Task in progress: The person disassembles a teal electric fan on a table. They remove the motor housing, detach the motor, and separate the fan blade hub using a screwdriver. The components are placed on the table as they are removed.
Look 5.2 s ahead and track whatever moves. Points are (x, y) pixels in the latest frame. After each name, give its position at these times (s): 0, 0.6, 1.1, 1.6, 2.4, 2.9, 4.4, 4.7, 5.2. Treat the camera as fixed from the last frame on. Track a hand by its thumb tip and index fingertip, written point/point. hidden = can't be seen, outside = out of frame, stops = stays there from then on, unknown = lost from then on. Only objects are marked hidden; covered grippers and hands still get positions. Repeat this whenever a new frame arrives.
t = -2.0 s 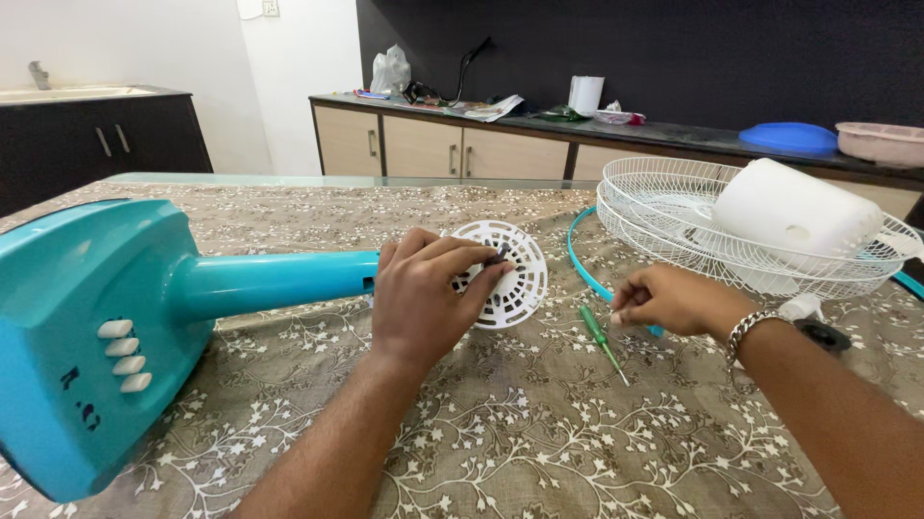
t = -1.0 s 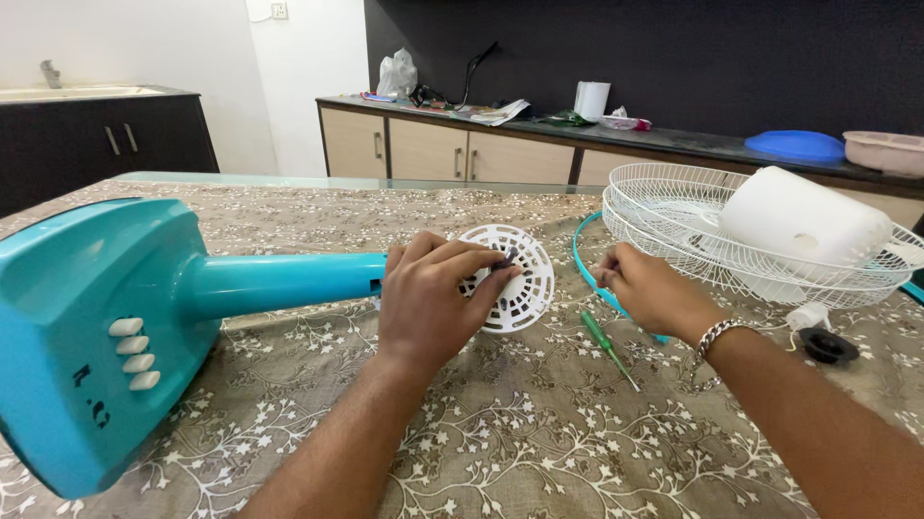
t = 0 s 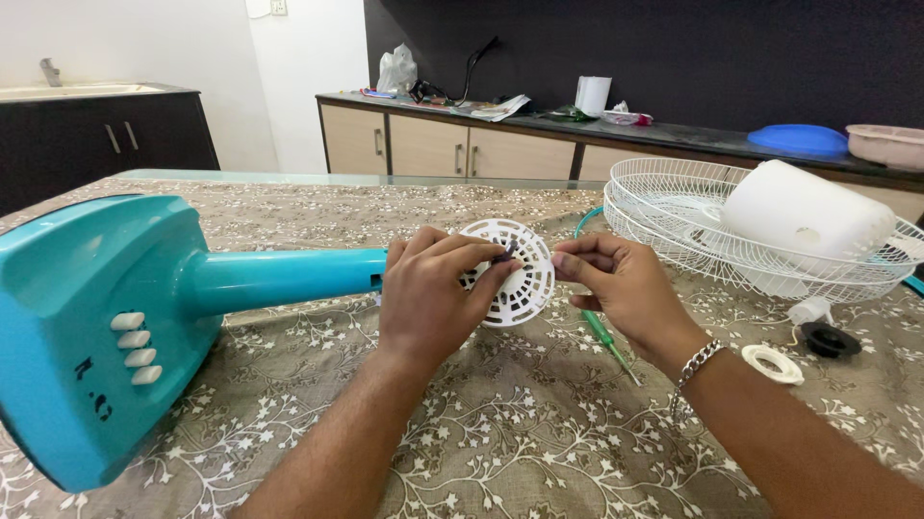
small metal screw: (552, 255) (551, 237) (525, 266) stops
right hand: (564, 260)/(554, 257) (561, 248)/(554, 242) (531, 275)/(537, 267) (530, 284)/(533, 273) (516, 331)/(560, 275) (499, 338)/(551, 248) (495, 344)/(549, 252) (536, 274)/(562, 264) (583, 256)/(565, 257)

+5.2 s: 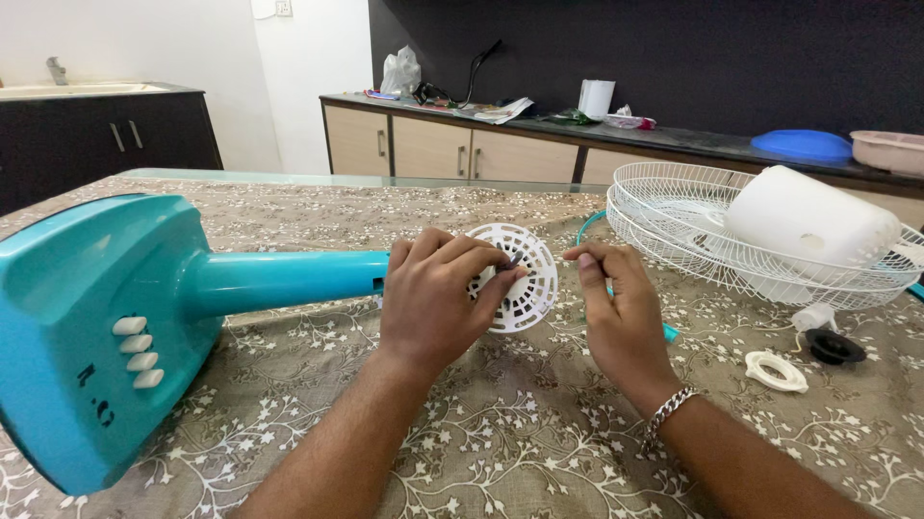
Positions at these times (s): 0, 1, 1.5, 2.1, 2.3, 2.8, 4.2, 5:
right hand: (585, 260)/(567, 261) (533, 283)/(534, 271) (527, 291)/(533, 276) (533, 290)/(540, 278) (531, 290)/(540, 278) stops

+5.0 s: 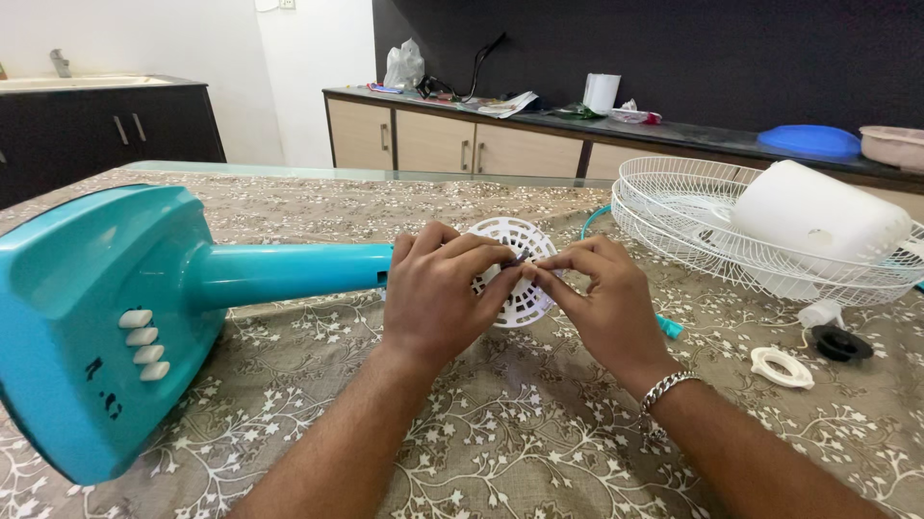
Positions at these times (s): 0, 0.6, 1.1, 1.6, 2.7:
right hand: (530, 281)/(543, 268) (532, 284)/(534, 266) (531, 282)/(541, 273) (534, 281)/(536, 258) (602, 330)/(622, 324)

